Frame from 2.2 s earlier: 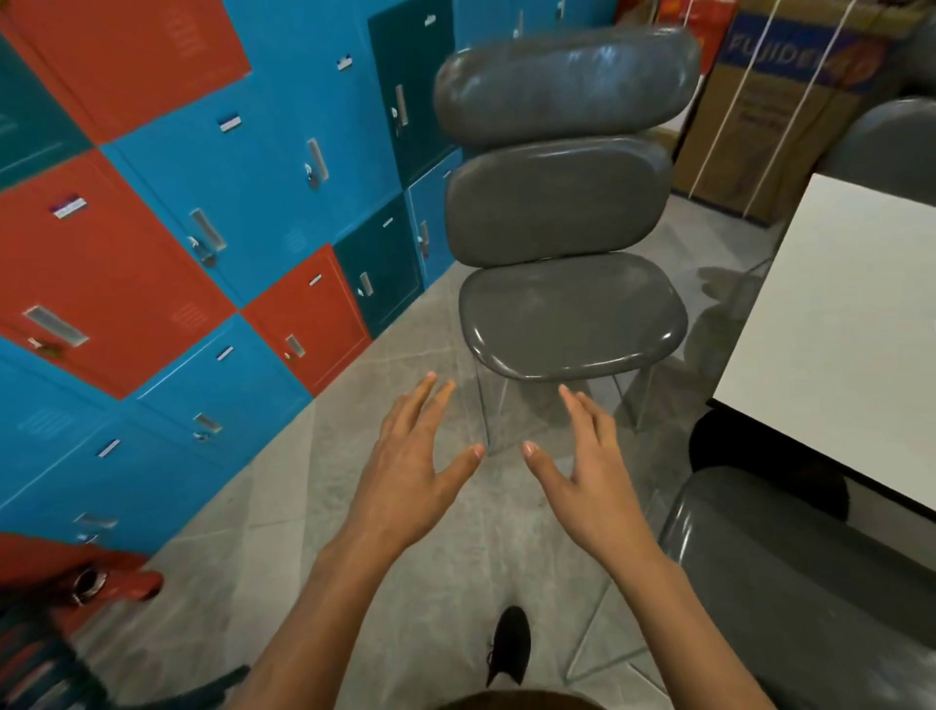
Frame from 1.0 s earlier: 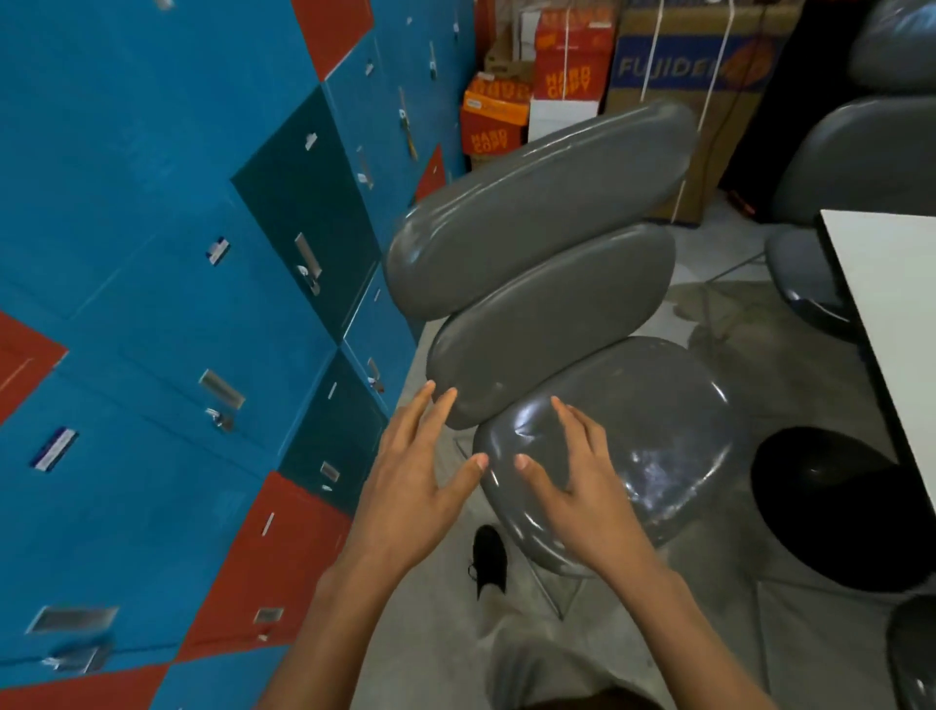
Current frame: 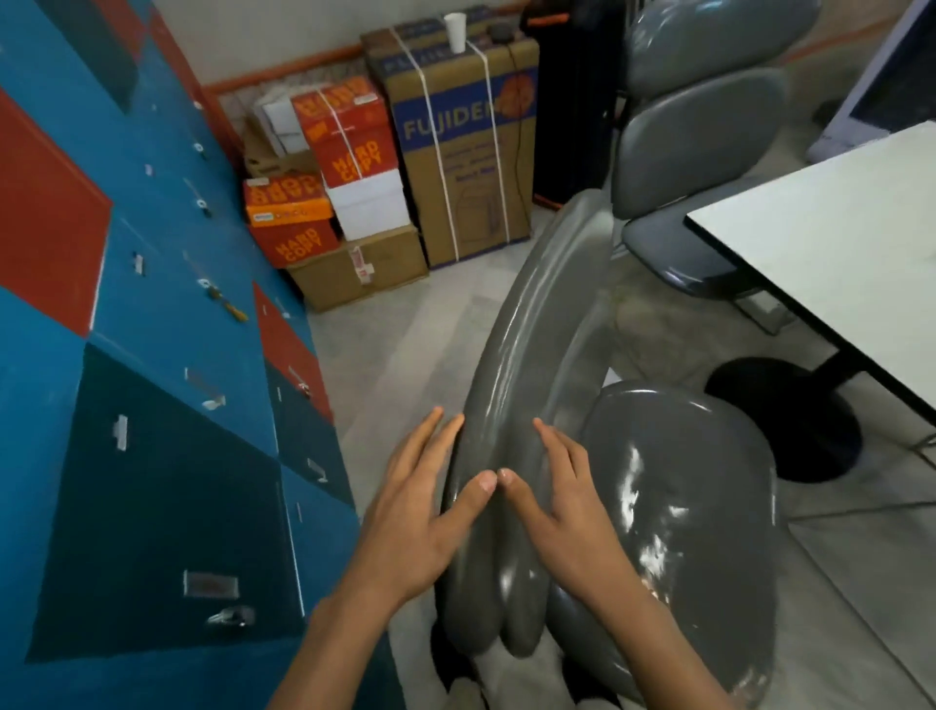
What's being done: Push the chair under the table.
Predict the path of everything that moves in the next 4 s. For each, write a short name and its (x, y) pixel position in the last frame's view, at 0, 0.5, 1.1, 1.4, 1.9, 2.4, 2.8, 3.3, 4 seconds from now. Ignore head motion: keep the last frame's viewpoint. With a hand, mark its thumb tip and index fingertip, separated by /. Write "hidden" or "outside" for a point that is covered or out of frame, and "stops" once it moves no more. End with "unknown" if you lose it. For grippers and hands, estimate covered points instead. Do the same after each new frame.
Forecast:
gray padded chair with headrest: (585, 468) (585, 468) (585, 468) (585, 468) (585, 468) (585, 468) (600, 456) stops
left hand: (489, 475)/(457, 406) (475, 409)/(470, 370) (496, 320)/(511, 288) (490, 315)/(510, 266) (510, 314)/(544, 284) (558, 253)/(586, 251) (559, 249)/(580, 256) (577, 252)/(562, 266) (500, 272)/(554, 266)
right hand: (503, 473)/(532, 415) (536, 483)/(582, 438) (520, 414)/(585, 395) (503, 400)/(582, 387) (518, 375)/(594, 369) (504, 296)/(575, 318) (490, 304)/(562, 322) (495, 300)/(551, 369) (487, 327)/(522, 369)

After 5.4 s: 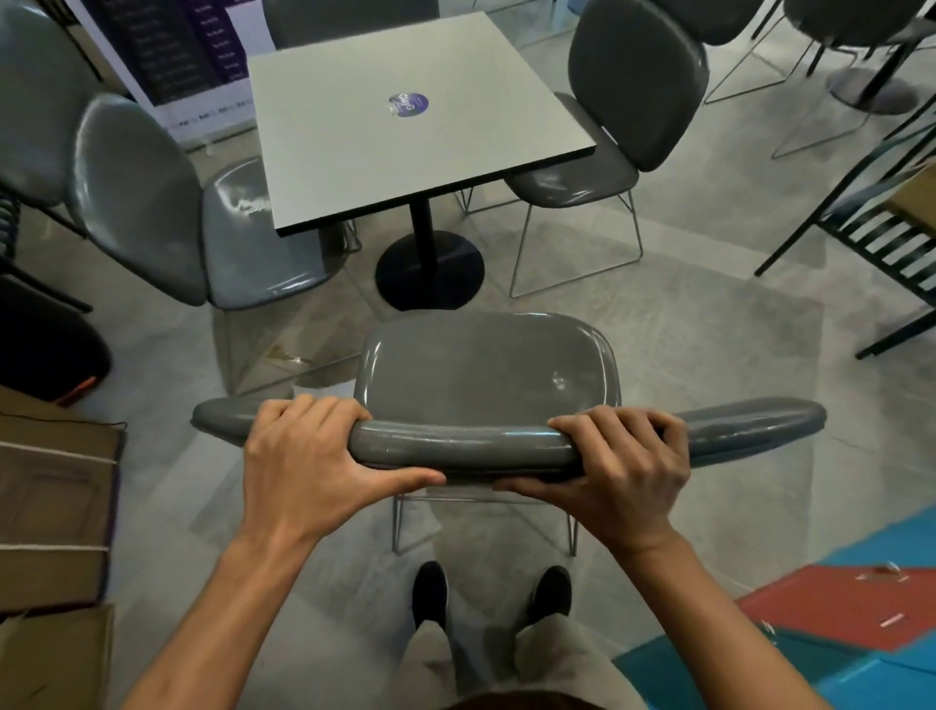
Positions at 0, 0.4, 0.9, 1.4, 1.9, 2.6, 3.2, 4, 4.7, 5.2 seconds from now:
gray padded chair with headrest: (490, 425) (493, 400) (499, 358) (502, 353) (506, 350) (505, 347) (501, 359) (497, 324) stops
left hand: (435, 468)/(359, 438) (485, 411)/(399, 397) (512, 328)/(434, 323) (515, 319)/(442, 312) (529, 326)/(458, 311) (551, 328)/(472, 319) (561, 353)/(473, 360) (560, 260)/(473, 281) (534, 253)/(458, 265) (536, 261)/(454, 279)
right hand: (503, 464)/(566, 426) (544, 403)/(601, 370) (567, 317)/(610, 284) (567, 306)/(610, 273) (574, 320)/(604, 288) (607, 331)/(613, 278) (624, 341)/(622, 294) (601, 258)/(601, 217) (586, 245)/(587, 206) (584, 257)/(585, 219)

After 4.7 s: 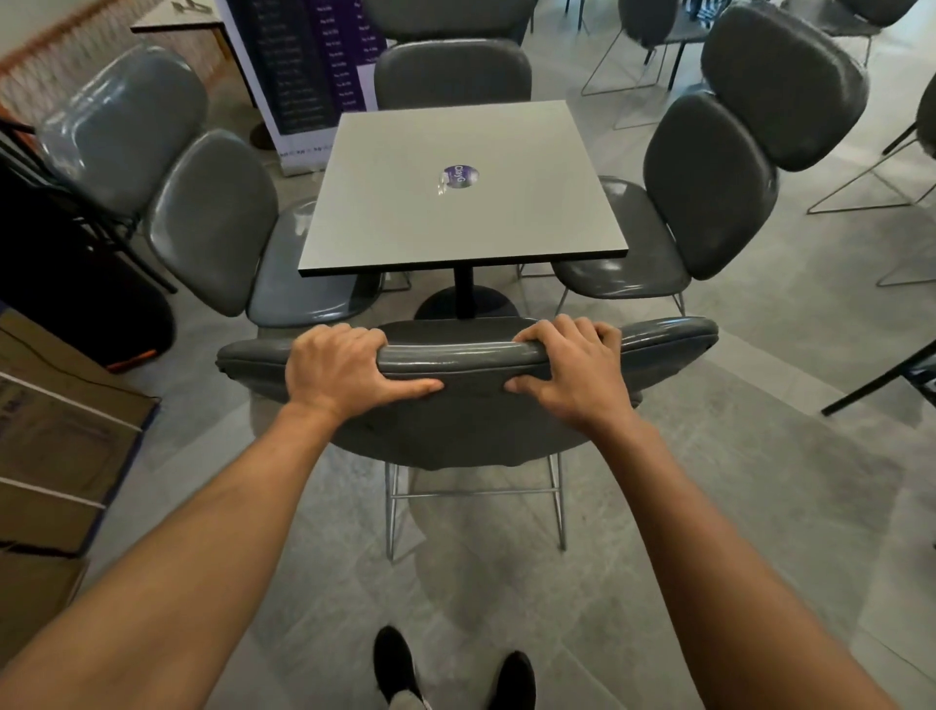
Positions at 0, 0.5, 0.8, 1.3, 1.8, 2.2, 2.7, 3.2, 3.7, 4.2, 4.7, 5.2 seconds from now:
gray padded chair with headrest: (471, 398) (466, 407) (465, 411) (461, 416) (431, 400) (473, 404) stops
left hand: (437, 375)/(367, 366) (430, 386)/(359, 380) (431, 395)/(365, 382) (432, 400)/(379, 373) (379, 410)/(362, 354) (184, 422)/(137, 364) outside outside outside outside (38, 96)/(46, 72) (104, 58)/(124, 44)
right hand: (506, 376)/(519, 336) (498, 388)/(511, 349) (499, 393)/(512, 349) (500, 397)/(511, 351) (482, 399)/(488, 348) (209, 397)/(221, 340) outside/(26, 356) (6, 324)/(36, 297) (3, 230)/(34, 211) (0, 148)/(33, 128) (36, 102)/(79, 95) (67, 83)/(108, 83)

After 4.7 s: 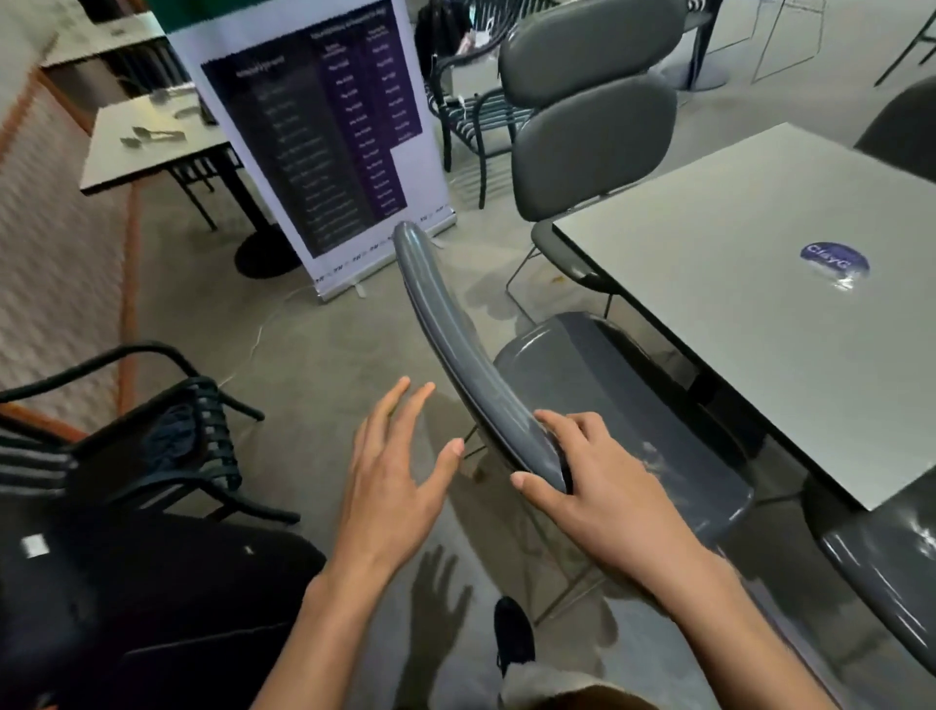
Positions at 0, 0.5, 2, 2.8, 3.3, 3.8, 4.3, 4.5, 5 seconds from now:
gray padded chair with headrest: (570, 417) (570, 417) (548, 421) (587, 417) (580, 419) (565, 387) (581, 393) stops
left hand: (456, 444)/(431, 381) (471, 299)/(475, 256) (410, 317)/(440, 283) (502, 337)/(484, 294) (480, 335)/(469, 298) (463, 271)/(463, 238) (494, 302)/(479, 265) (496, 302)/(484, 269) (483, 282)/(477, 248)
right hand: (512, 472)/(535, 405) (465, 383)/(511, 345) (461, 389)/(525, 406) (687, 420)/(658, 439) (649, 413)/(631, 454) (565, 357)/(551, 380) (636, 378)/(619, 408) (643, 377)/(620, 409) (603, 361)/(583, 390)

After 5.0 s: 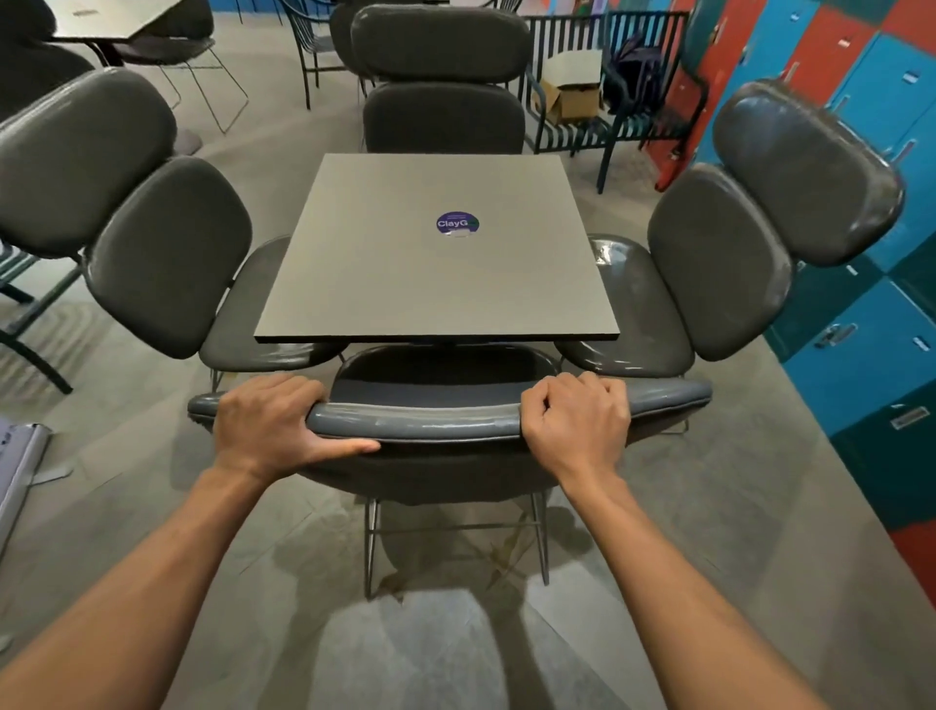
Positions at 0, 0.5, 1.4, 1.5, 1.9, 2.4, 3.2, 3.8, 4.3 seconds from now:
gray padded chair with headrest: (453, 432) (450, 428) (452, 429) (452, 428) (461, 428) (471, 441) stops
left hand: (376, 431)/(311, 412) (370, 422)/(310, 402) (371, 435)/(315, 412) (369, 436)/(317, 412) (366, 450)/(328, 394) (346, 463)/(316, 390) (158, 519)/(122, 437) (59, 429)/(23, 367) outside
right hand: (549, 384)/(548, 417) (538, 381)/(539, 410) (541, 388)/(542, 418) (538, 389)/(541, 419) (527, 394)/(533, 421) (497, 439)/(514, 399) (226, 485)/(242, 407) (90, 396)/(118, 322) (51, 288)/(89, 238)

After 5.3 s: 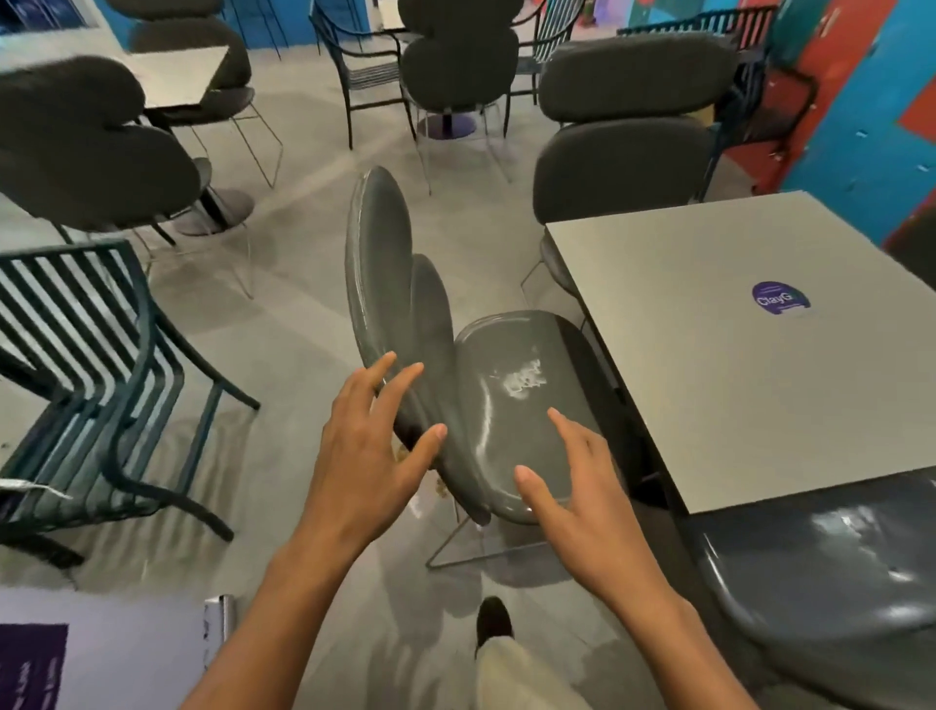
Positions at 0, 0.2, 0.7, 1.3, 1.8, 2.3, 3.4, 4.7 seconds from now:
gray padded chair with headrest: (461, 381) (461, 381) (461, 381) (461, 381) (461, 381) (461, 367) (480, 359) (471, 362)
left hand: (439, 427)/(414, 364) (402, 368)/(383, 317) (391, 267)/(389, 234) (397, 228)/(415, 209) (384, 243)/(402, 244) (339, 265)/(380, 246) (379, 219)/(403, 205) (361, 233)/(384, 216)
right hand: (521, 466)/(554, 401) (476, 404)/(507, 353) (431, 286)/(467, 260) (377, 256)/(432, 259) (336, 302)/(387, 302) (340, 297)/(391, 301) (377, 278)/(410, 302) (359, 286)/(394, 310)

